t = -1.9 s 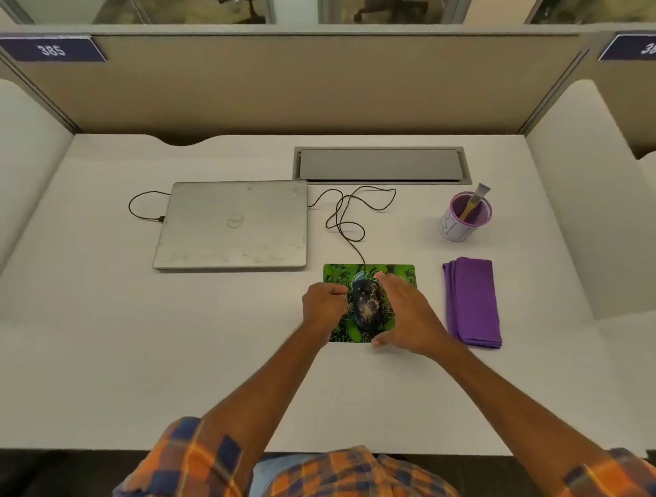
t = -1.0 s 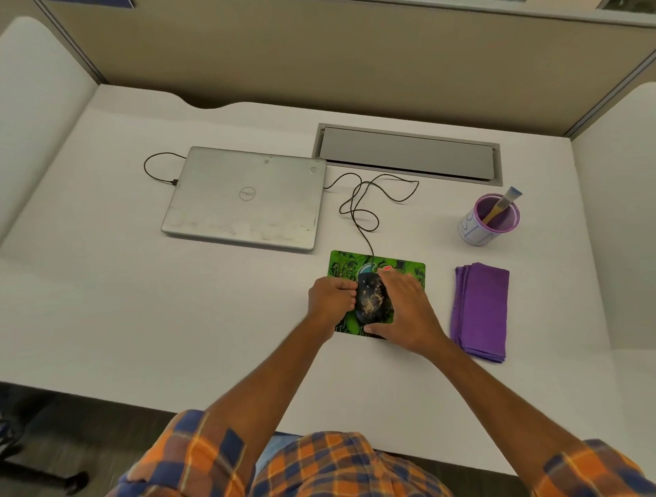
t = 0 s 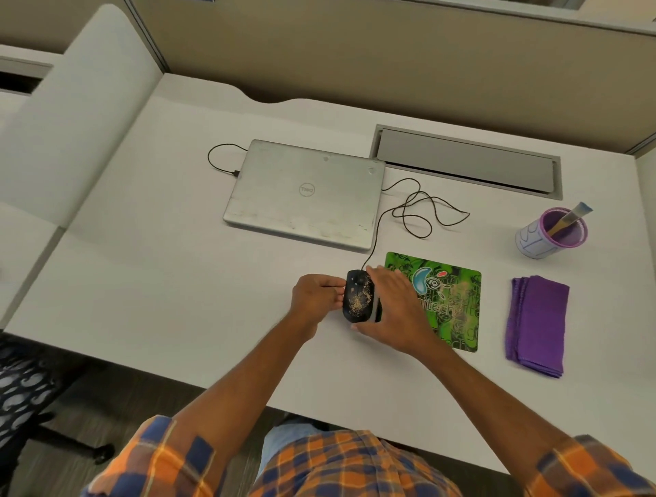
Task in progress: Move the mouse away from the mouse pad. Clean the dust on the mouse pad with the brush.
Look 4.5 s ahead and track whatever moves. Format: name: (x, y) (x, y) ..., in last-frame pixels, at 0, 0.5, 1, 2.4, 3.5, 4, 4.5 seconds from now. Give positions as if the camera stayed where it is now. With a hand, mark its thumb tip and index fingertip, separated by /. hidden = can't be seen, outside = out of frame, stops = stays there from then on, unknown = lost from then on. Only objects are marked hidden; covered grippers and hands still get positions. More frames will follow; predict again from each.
black wired mouse: (358, 296) (318, 298) (313, 299) (320, 299) stops
left hand: (331, 296)/(340, 286) (293, 298)/(304, 290) (288, 300)/(299, 291) (310, 267)/(322, 259) (571, 213)/(568, 216) (574, 207)/(571, 203) (581, 208)/(576, 202)
right hand: (350, 325)/(369, 269) (307, 325)/(332, 272) (300, 325)/(328, 274) (323, 312)/(360, 263) (591, 226)/(607, 215) (592, 209)/(597, 211) (602, 202)/(603, 194)

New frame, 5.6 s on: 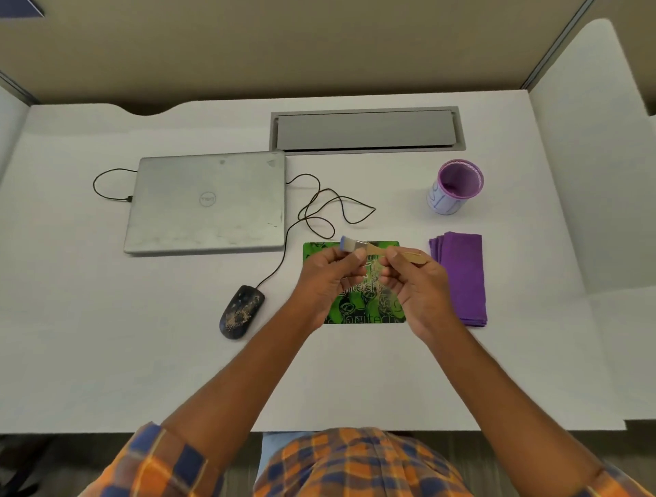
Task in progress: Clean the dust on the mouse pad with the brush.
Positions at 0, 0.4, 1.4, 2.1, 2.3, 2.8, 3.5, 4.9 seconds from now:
wooden-handled brush: (382, 251) (391, 253) (390, 257) (400, 263) (380, 266) (378, 264) (378, 278) (406, 296)
left hand: (363, 252)/(357, 252) (353, 291)/(336, 244) (354, 304)/(347, 245) stops
right hand: (391, 252)/(388, 252) (393, 250)/(394, 252) (396, 255)/(394, 256) (404, 261)/(402, 263) (383, 262)/(384, 263) (382, 262)/(381, 263) (384, 278)/(380, 278) (411, 296)/(407, 295)

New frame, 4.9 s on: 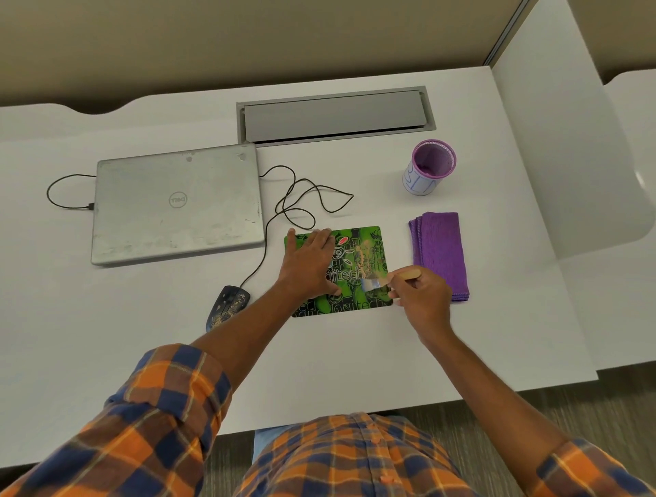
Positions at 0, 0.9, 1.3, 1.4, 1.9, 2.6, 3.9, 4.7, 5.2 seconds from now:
wooden-handled brush: (392, 279) (378, 280) (397, 273) (380, 276) (391, 269) (364, 267) (372, 246) (382, 234) (385, 230)
right hand: (396, 278)/(392, 278) (385, 277)/(384, 276) (399, 274)/(395, 271) (387, 277)/(381, 274) (392, 270)/(388, 268) (370, 266)/(367, 264) (381, 245)/(376, 245) (386, 234)/(380, 234) (393, 229)/(385, 229)

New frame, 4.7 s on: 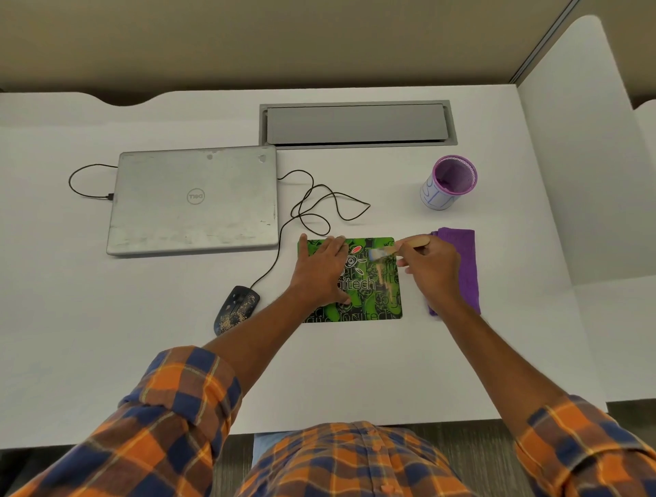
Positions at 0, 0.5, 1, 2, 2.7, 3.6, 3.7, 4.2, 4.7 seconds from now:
wooden-handled brush: (398, 247) (401, 242) (401, 229) (390, 265) (385, 268) (405, 289) (403, 290) (403, 282) (397, 269)
right hand: (402, 247)/(396, 247) (408, 243)/(401, 242) (401, 229)/(397, 226) (395, 273)/(386, 265) (388, 276)/(378, 269) (406, 293)/(399, 291) (405, 293)/(398, 289) (403, 286)/(395, 282) (398, 271)/(385, 261)

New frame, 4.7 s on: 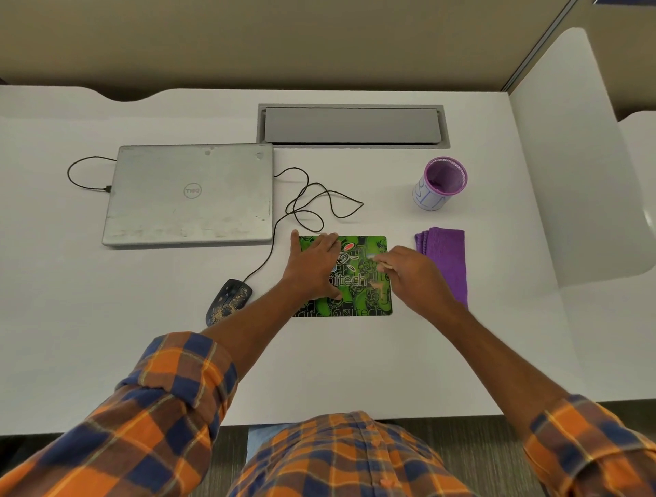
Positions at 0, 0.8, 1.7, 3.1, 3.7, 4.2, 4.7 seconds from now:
wooden-handled brush: (387, 265) (397, 271) (392, 293) (392, 281) (395, 287) (387, 290) (401, 293)
right hand: (389, 267)/(376, 258) (394, 272)/(386, 264) (393, 293)/(385, 290) (402, 280)/(393, 279) (402, 288)/(395, 288) (395, 290)/(387, 289) (405, 292)/(396, 292)

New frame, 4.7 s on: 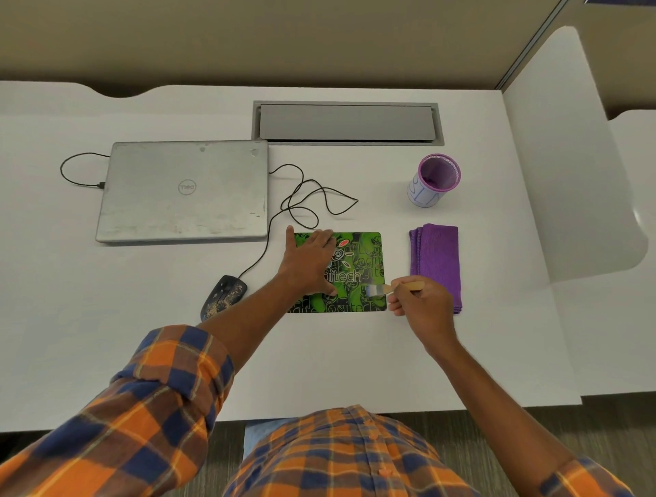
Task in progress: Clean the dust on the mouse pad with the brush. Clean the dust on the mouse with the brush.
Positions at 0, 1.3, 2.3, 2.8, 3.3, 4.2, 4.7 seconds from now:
wooden-handled brush: (395, 288) (416, 284) (411, 293) (410, 274) (419, 299) (415, 282) (365, 283)
left hand: (335, 293)/(330, 236) (336, 293)/(331, 236) (336, 293)/(331, 237) (336, 293)/(330, 236) (336, 293)/(330, 236) (337, 293)/(332, 236) (313, 271)/(315, 245)
right hand: (399, 287)/(390, 287) (423, 283)/(415, 283) (417, 293)/(408, 292) (416, 275)/(408, 275) (425, 298)/(415, 299) (423, 281)/(414, 281) (366, 284)/(360, 281)

